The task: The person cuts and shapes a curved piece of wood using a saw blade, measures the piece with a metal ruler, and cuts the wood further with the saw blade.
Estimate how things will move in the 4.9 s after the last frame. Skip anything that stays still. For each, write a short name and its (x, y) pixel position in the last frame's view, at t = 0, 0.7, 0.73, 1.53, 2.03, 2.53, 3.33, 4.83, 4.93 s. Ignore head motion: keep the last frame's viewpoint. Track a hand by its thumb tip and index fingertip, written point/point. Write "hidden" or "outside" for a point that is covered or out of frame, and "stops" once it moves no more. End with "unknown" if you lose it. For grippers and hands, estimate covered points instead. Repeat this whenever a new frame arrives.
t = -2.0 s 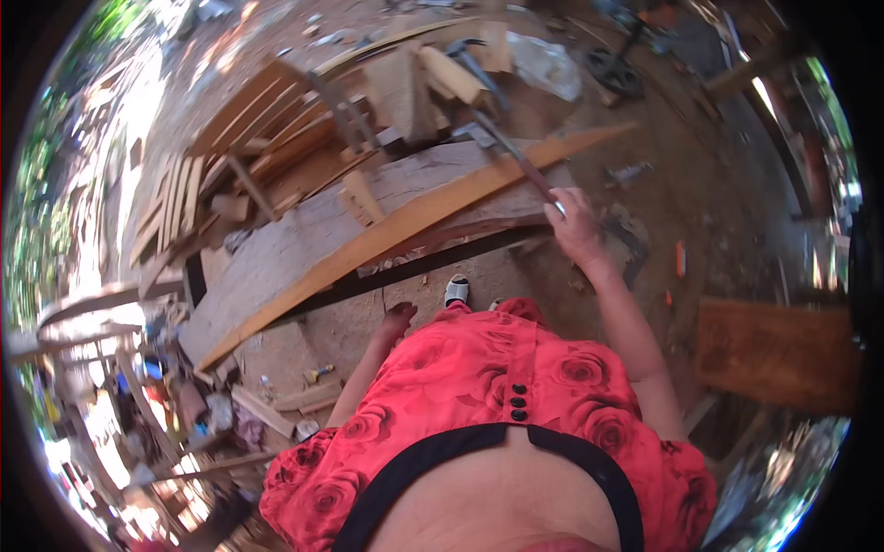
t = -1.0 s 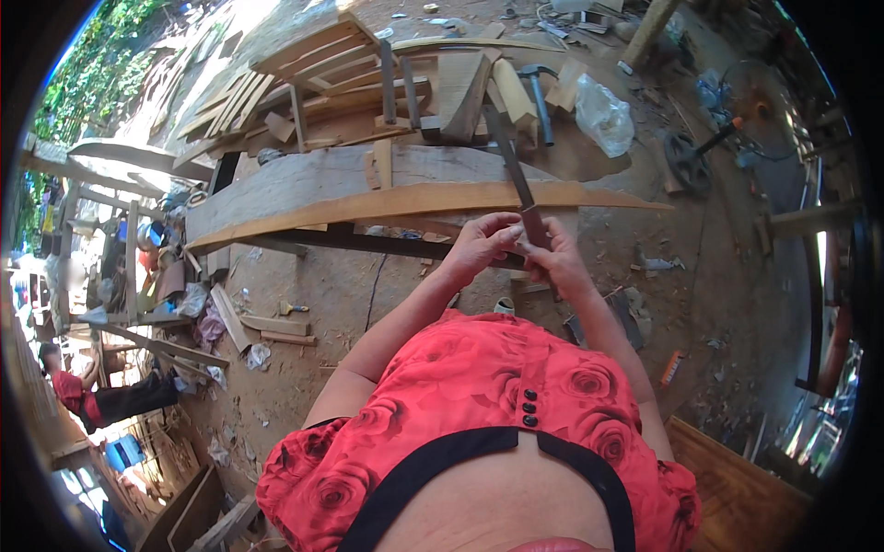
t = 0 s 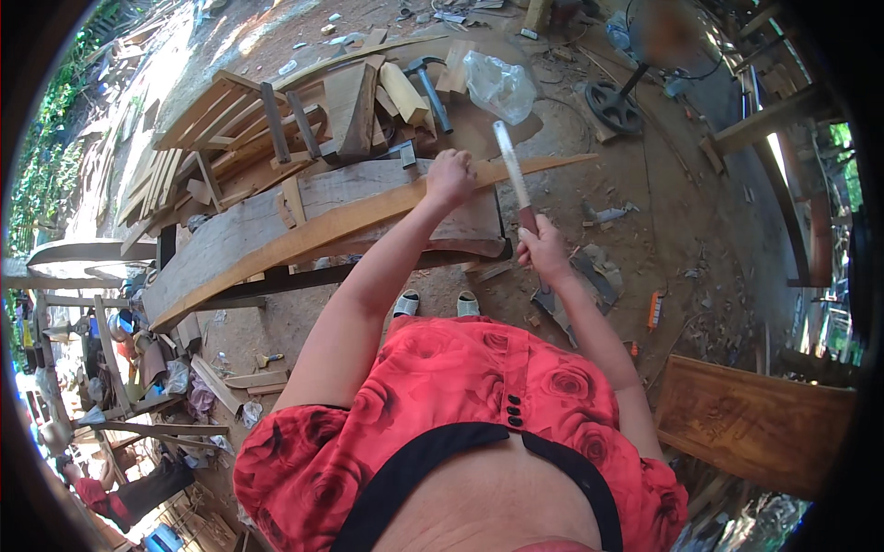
narrow hand saw with brown handle: (518, 186) (499, 191) (499, 190) (499, 189) (500, 184) (495, 174) (493, 183) (507, 213) (497, 185)
right hand: (521, 228)/(525, 233) (507, 221)/(517, 218) (507, 221)/(517, 218) (512, 222)/(520, 222) (513, 219)/(519, 218) (508, 210)/(514, 210) (506, 217)/(513, 216) (515, 241)/(521, 250) (506, 217)/(514, 226)

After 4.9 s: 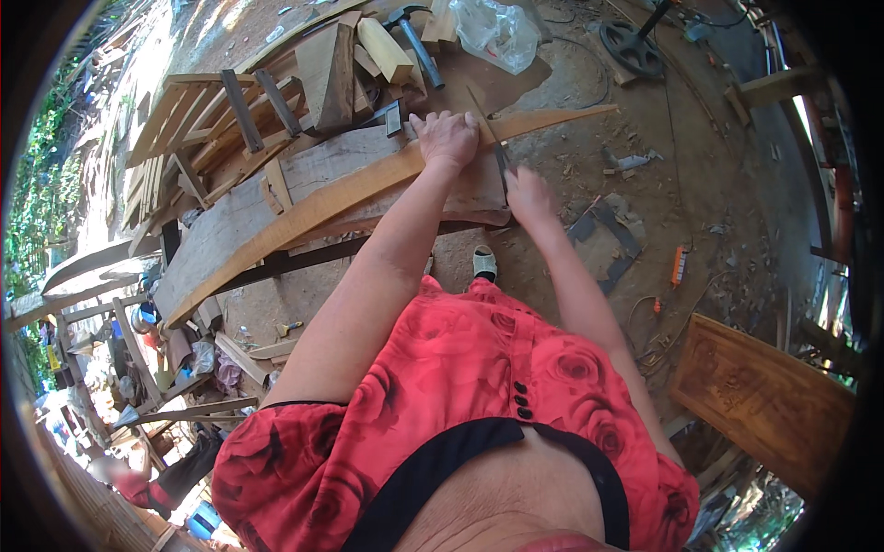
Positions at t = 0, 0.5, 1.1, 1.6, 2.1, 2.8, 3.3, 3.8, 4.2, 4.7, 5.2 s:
narrow hand saw with brown handle: (497, 144) (506, 173) (507, 150) (497, 146) (494, 136) (511, 175) (512, 175) (517, 184) (494, 143) (525, 174) (501, 154)
right hand: (510, 179)/(520, 189) (517, 206)/(526, 213) (519, 184)/(527, 192) (506, 176)/(517, 183) (504, 168)/(514, 173) (517, 201)/(525, 208) (514, 199)/(522, 206) (526, 217)/(533, 224) (509, 177)/(515, 182) (533, 206)/(538, 215) (509, 181)/(519, 191)

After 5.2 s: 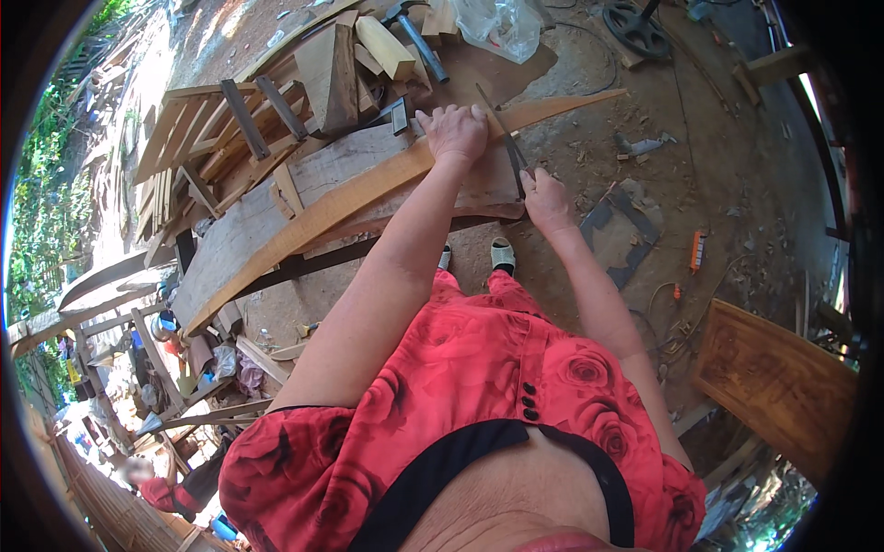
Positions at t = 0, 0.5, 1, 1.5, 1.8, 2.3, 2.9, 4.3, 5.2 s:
narrow hand saw with brown handle: (512, 145) (504, 126) (519, 160) (526, 164) (522, 164) (522, 170) (506, 130) (519, 162) (523, 178)
right hand: (522, 173)/(533, 182) (517, 156)/(527, 164) (526, 183)/(535, 191) (533, 191)/(541, 199) (526, 188)/(536, 193) (532, 199)/(541, 206) (519, 157)/(528, 165) (526, 187)/(534, 193) (532, 200)/(541, 208)

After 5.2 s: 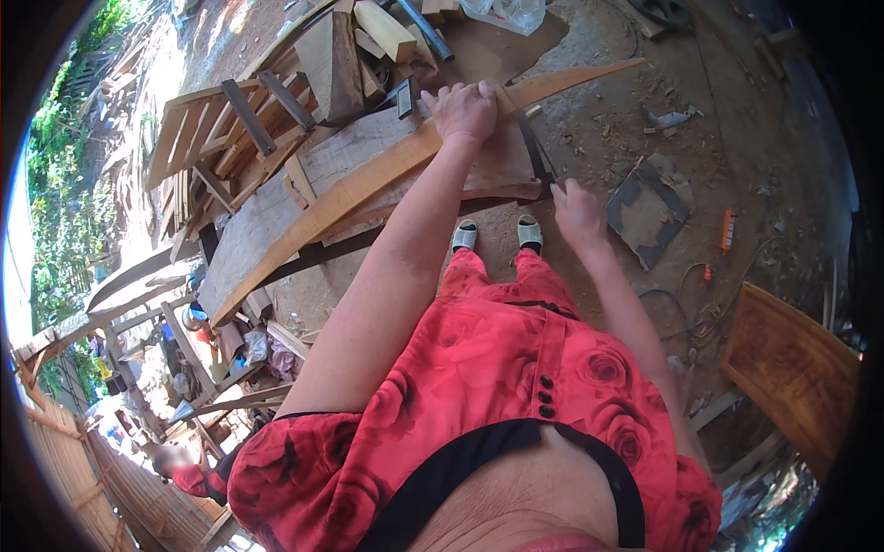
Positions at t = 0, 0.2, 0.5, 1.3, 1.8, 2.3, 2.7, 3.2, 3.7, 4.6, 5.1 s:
narrow hand saw with brown handle: (541, 153) (525, 111) (538, 139) (542, 147) (582, 205) (523, 117) (522, 121) (518, 113) (527, 145) (529, 127) (520, 112)
right hand: (552, 177)/(562, 184) (540, 136)/(551, 145) (547, 163)/(556, 171) (553, 175)/(562, 182) (596, 235)/(604, 244) (537, 144)/(546, 152) (538, 148)/(547, 155) (535, 144)/(544, 150) (543, 165)/(547, 170) (542, 157)/(546, 164) (535, 140)/(543, 146)

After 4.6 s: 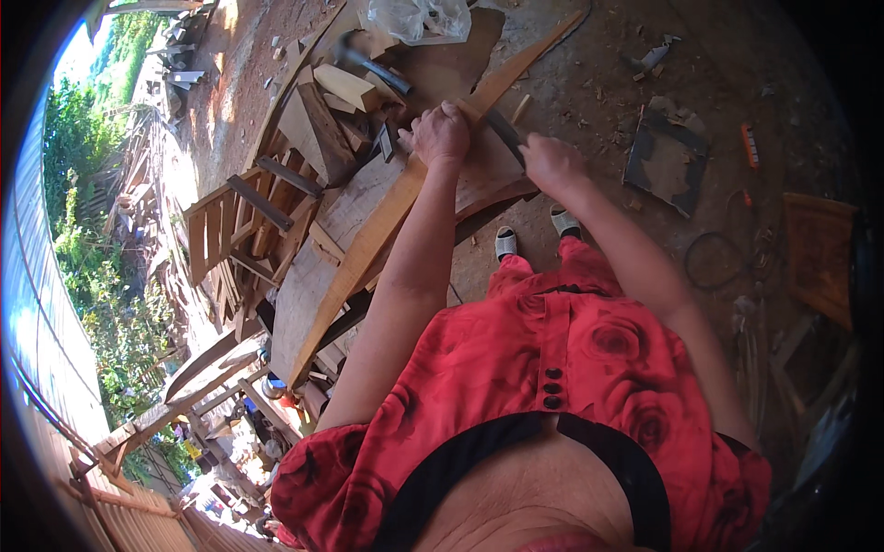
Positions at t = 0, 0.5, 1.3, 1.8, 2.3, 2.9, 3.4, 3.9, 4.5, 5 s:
narrow hand saw with brown handle: (503, 130) (488, 119) (489, 119) (610, 189) (610, 193) (580, 148) (502, 123) (498, 117) (501, 125) (488, 123)
long curved piece of wood: (385, 218) (385, 217) (382, 221) (380, 223) (376, 218) (389, 235) (395, 229) (394, 234) (400, 226) (409, 215)
left hand: (446, 107)/(442, 117) (448, 105)/(446, 115) (449, 105)/(448, 115) (448, 110)/(438, 108) (459, 137)/(436, 121) (464, 136)/(454, 117) (475, 142)/(466, 120) (474, 132)/(461, 113) (467, 108)/(456, 107) (466, 111)/(457, 111)
right hand: (524, 153)/(533, 157) (512, 140)/(523, 142) (513, 139)/(526, 144) (627, 216)/(637, 222) (631, 218)/(638, 224) (601, 183)/(608, 188) (531, 150)/(544, 150) (527, 145)/(539, 144) (529, 146)/(541, 145) (511, 137)/(520, 138)

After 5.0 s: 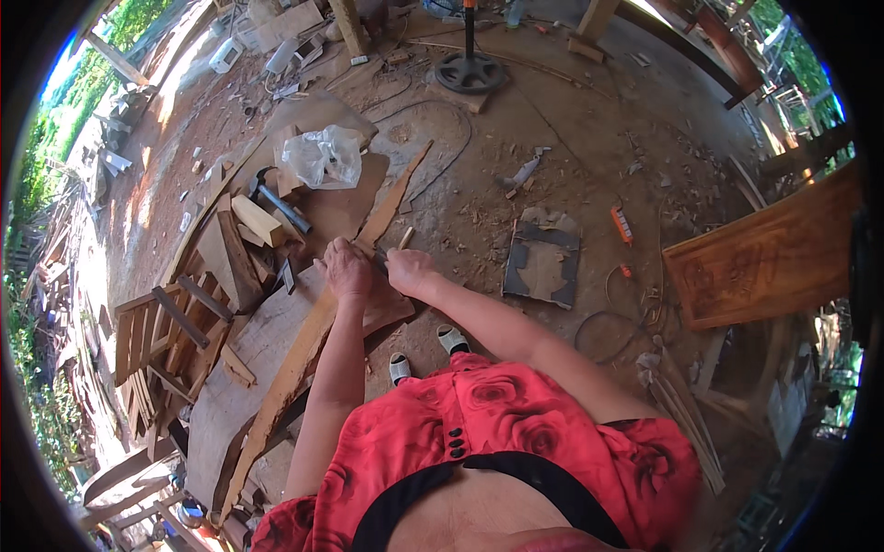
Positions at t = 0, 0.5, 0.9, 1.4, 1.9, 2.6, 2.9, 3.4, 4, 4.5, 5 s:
narrow hand saw with brown handle: (373, 255) (373, 252) (379, 251) (379, 249) (397, 261) (385, 250) (400, 262) (406, 267) (398, 258) (385, 245) (377, 241)
right hand: (392, 266)/(400, 266) (393, 260)/(402, 261) (396, 260)/(407, 261) (400, 266)/(411, 265) (413, 280)/(424, 277) (408, 269)/(418, 267) (417, 279)/(427, 275) (426, 286)/(436, 284) (420, 278)/(428, 275) (409, 265)/(418, 263) (399, 259)/(409, 257)

